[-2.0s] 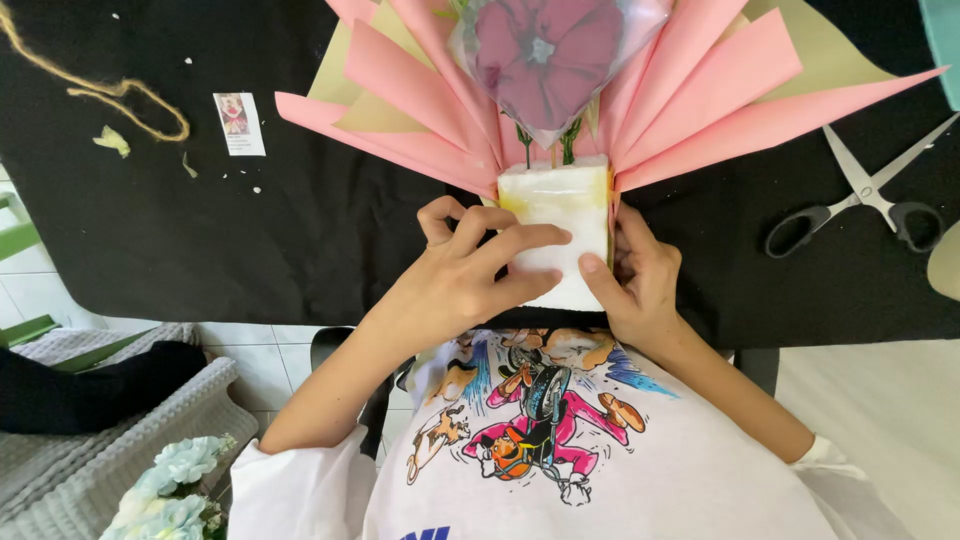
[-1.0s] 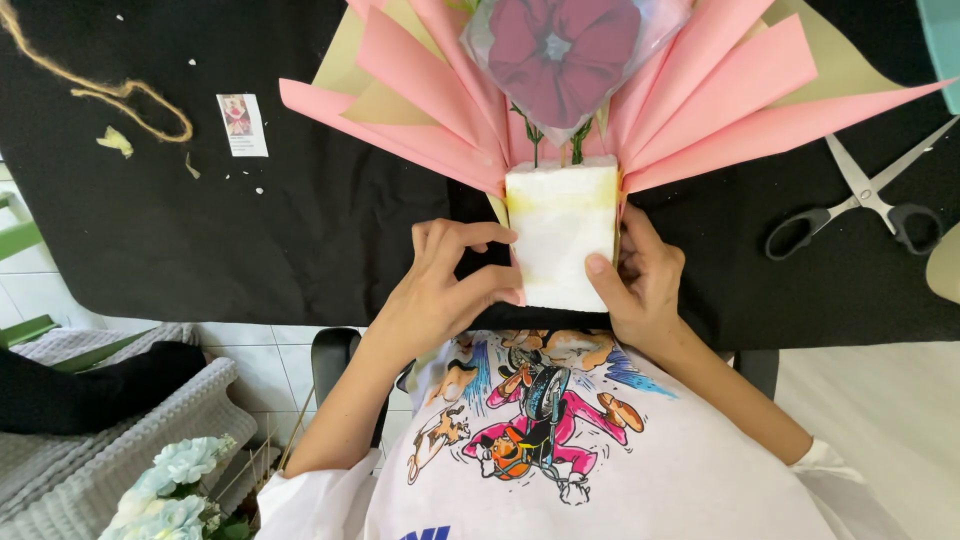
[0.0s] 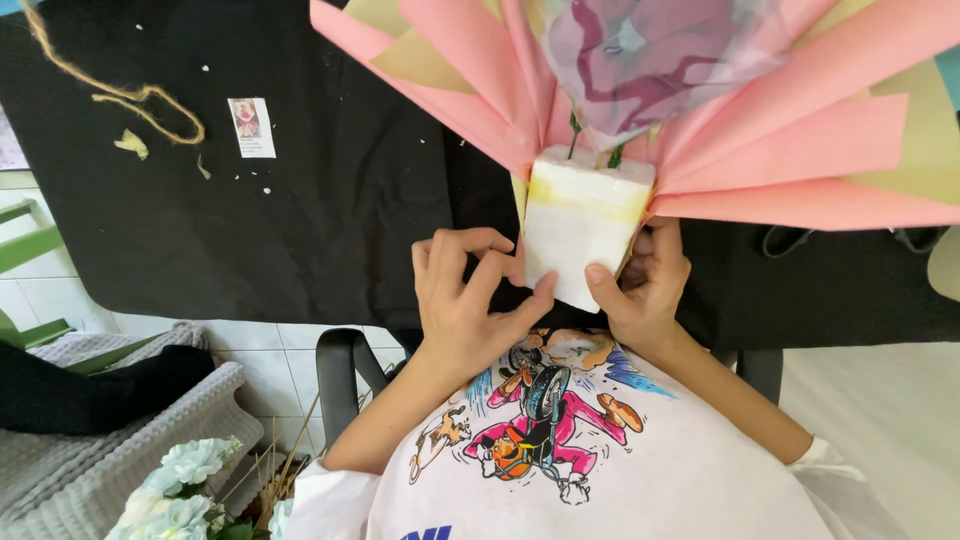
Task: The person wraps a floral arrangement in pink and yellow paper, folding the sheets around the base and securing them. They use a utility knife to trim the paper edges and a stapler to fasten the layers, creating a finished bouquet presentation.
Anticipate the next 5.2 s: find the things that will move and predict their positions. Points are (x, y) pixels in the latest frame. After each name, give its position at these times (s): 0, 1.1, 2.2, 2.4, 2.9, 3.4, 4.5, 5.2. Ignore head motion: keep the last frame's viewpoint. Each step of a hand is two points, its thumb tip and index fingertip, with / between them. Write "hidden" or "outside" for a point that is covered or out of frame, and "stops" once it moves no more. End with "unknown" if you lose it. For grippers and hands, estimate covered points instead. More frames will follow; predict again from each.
pink-wrapped flower bouquet with foam base: (607, 127) (674, 121) (669, 124) (670, 122) (673, 122) (686, 124) (637, 110) (647, 114)
thin yellowish tape strip: hidden hidden hidden hidden hidden (525, 240) (560, 259) (557, 259)
left hand: (550, 277)/(515, 291) (556, 251)/(544, 254) (575, 264)/(535, 253) (564, 258)/(545, 251) (537, 245)/(531, 252) (517, 244)/(514, 252) (543, 257)/(518, 234) (530, 255)/(498, 232)
right hand: (596, 269)/(631, 213) (594, 269)/(657, 214) (597, 270)/(657, 208) (598, 268)/(657, 209) (602, 263)/(666, 200) (616, 263)/(684, 202) (541, 306)/(618, 274) (591, 271)/(602, 277)

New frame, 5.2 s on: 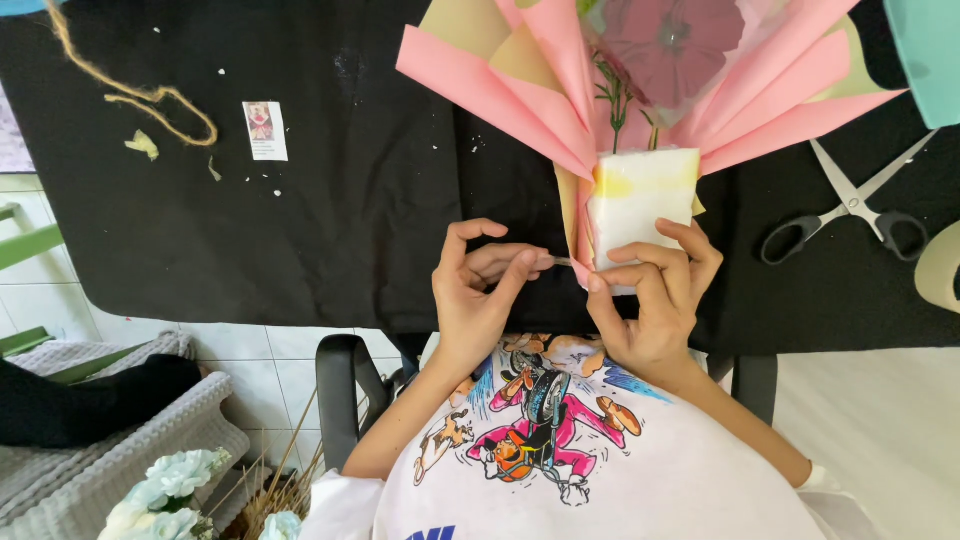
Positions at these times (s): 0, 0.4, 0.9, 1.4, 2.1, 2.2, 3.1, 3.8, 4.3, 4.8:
pink-wrapped flower bouquet with foam base: (645, 123) (636, 112) (645, 85) stops
notched pink and yellow paper sheet: (569, 210) (551, 221) stops
crumpled yellowish tape scrap: (142, 144) (142, 144) (142, 144) (142, 144) (142, 144) (142, 144) (142, 144) (142, 144) (142, 144) (147, 193)
thin yellowish tape strip: (559, 261) hidden hidden hidden hidden hidden hidden (229, 254) stops
left hand: (533, 256)/(503, 233) (455, 256)/(483, 254) (458, 298)/(453, 304) (350, 267)/(335, 253) (318, 279)/(302, 254) (292, 249)/(286, 242) (275, 231)/(224, 235) (128, 244)/(139, 227) (101, 205)/(91, 136) (116, 249)/(139, 208)
right hand: (592, 272)/(603, 279) (576, 286)/(598, 270) (636, 300)/(726, 247) (595, 285)/(694, 249) (616, 285)/(704, 246) (620, 285)/(704, 248) (635, 284)/(716, 252) (633, 280)/(707, 248) (625, 279)/(705, 243) (599, 273)/(694, 220)

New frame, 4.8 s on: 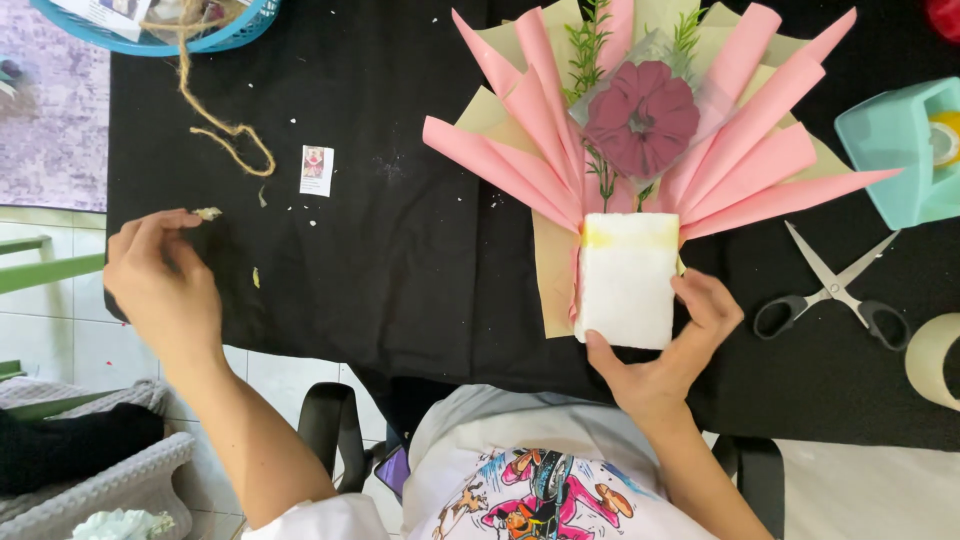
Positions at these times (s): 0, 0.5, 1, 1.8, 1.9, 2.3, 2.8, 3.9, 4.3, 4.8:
pink-wrapped flower bouquet with foam base: (636, 171) (637, 176) (649, 184) (807, 173) (800, 177) (817, 168) (831, 167) (680, 155) (616, 169) (616, 169)
notched pink and yellow paper sheet: (554, 273) (554, 273) (581, 260) (564, 203) (543, 208) (516, 202) (467, 206) (238, 230) (320, 223) (393, 224)
crumpled yellowish tape scrap: (207, 213) (214, 237) stops
left hand: (164, 256)/(196, 224) (474, 264)/(471, 248) (589, 296)/(558, 229) (585, 280)/(579, 232) (587, 277)/(587, 234) (589, 301)/(543, 238) (565, 290)/(493, 222) (371, 285)/(333, 240) (441, 304)/(415, 279) (477, 327)/(451, 291)
right hand: (595, 327)/(679, 283) (556, 322)/(674, 254) (623, 340)/(702, 277) (756, 430)/(767, 425) (792, 417)/(777, 416) (816, 399)/(794, 332) (804, 383)/(774, 328) (656, 337)/(703, 288) (618, 398)/(646, 286) (584, 358)/(586, 335)

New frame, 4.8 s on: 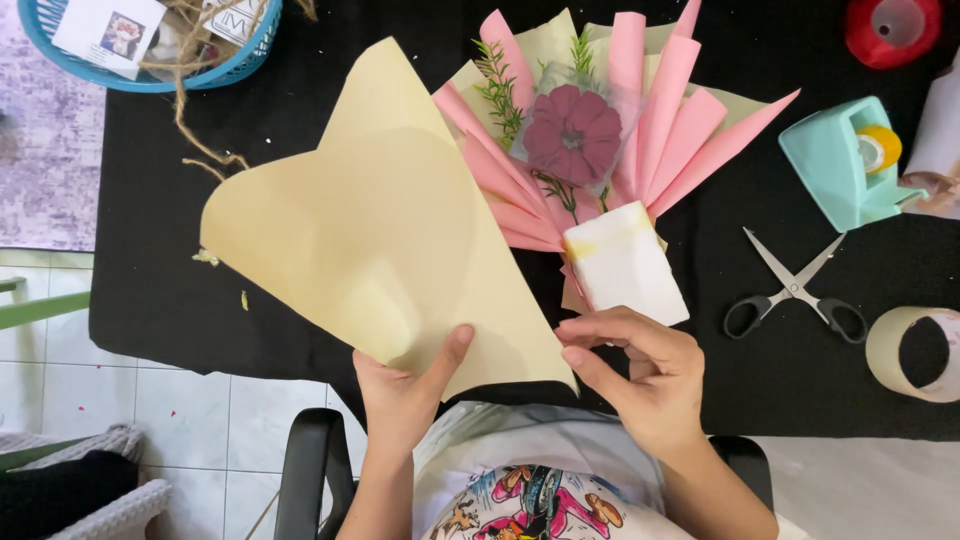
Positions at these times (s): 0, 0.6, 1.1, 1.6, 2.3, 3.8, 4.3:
notched pink and yellow paper sheet: (382, 233) (394, 277) (375, 312) (392, 335) (304, 266) (368, 265) (368, 265)
left hand: (464, 328)/(438, 296) (495, 360)/(486, 376) (500, 356)/(510, 368) (494, 360)/(501, 395) (407, 304)/(387, 294) (259, 332)/(275, 329) (174, 272)/(148, 265)
right hand: (566, 353)/(567, 330) (504, 398)/(496, 392) (536, 363)/(543, 346) (558, 346)/(566, 334) (658, 351)/(632, 334) (674, 330)/(714, 330) (613, 336)/(718, 249)

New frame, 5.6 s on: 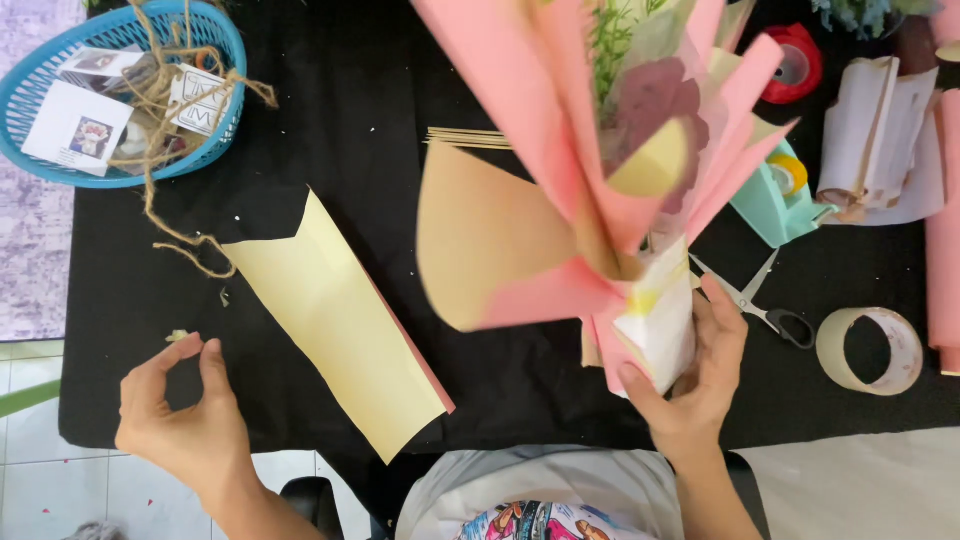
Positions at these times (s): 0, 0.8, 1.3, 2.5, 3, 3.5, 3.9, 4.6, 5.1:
pink-wrapped flower bouquet with foam base: (622, 187) (569, 203) stops
notched pink and yellow paper sheet: (345, 327) (343, 281) (312, 230) (328, 231) (256, 280) (291, 237) stops
small pink and yellow paper sheet: hidden outside outside hidden hidden outside (581, 316) (260, 275) (334, 233)
stack of pink and yellow paper sheets: (946, 233) (946, 233) (946, 233) (946, 233) (946, 233) (946, 233) (946, 233) (946, 233) outside
left hand: (206, 343)/(197, 345) (333, 327)/(339, 300) (294, 272)/(296, 246) (299, 277)/(298, 250) (217, 328)/(200, 308) (330, 276)/(321, 276) (628, 445)/(474, 257) (270, 317)/(207, 277) (470, 345)/(459, 341)
right hand: (626, 365)/(711, 285) (763, 333)/(873, 278) outside unknown

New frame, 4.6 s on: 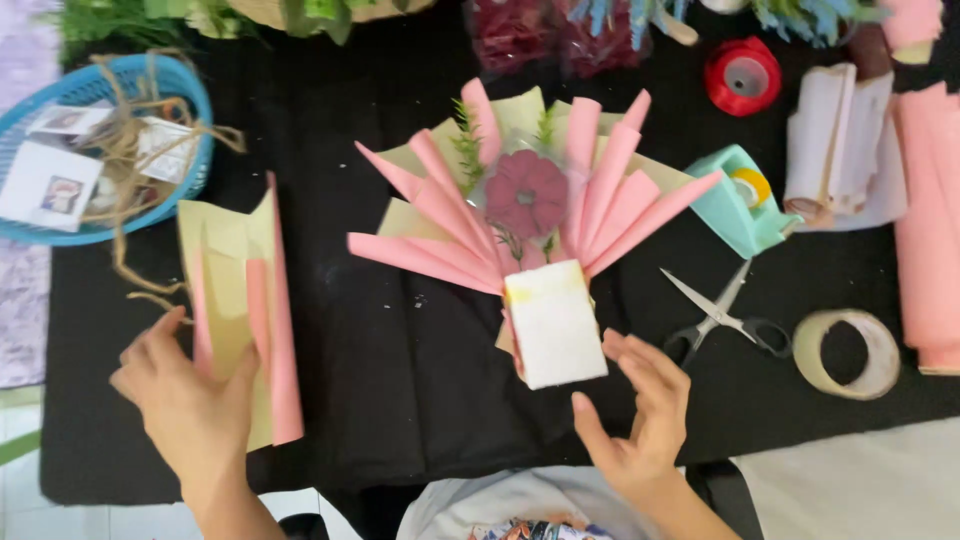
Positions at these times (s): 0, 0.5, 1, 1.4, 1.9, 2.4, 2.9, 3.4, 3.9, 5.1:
small pink and yellow paper sheet: (228, 315) (236, 288) stops
pink and yellow paper sheet: hidden hidden hidden hidden hidden hidden (959, 216) (955, 211) (944, 206) (673, 365)
stack of pink and yellow paper sheets: (930, 225) outside outside outside outside outside outside outside outside outside
left hand: (245, 352)/(181, 317) (447, 366)/(436, 363) (476, 343)/(456, 325) (479, 342)/(460, 322) (480, 344)/(465, 325) (480, 351)/(466, 328) (479, 353)/(462, 330) (479, 352)/(463, 331) (492, 361)/(475, 335) (655, 500)/(642, 336)
right hand: (582, 396)/(626, 362) outside (929, 308)/(924, 277) (878, 297)/outside outside outside (889, 279)/outside (918, 276)/(937, 251) outside (701, 436)/(703, 384)

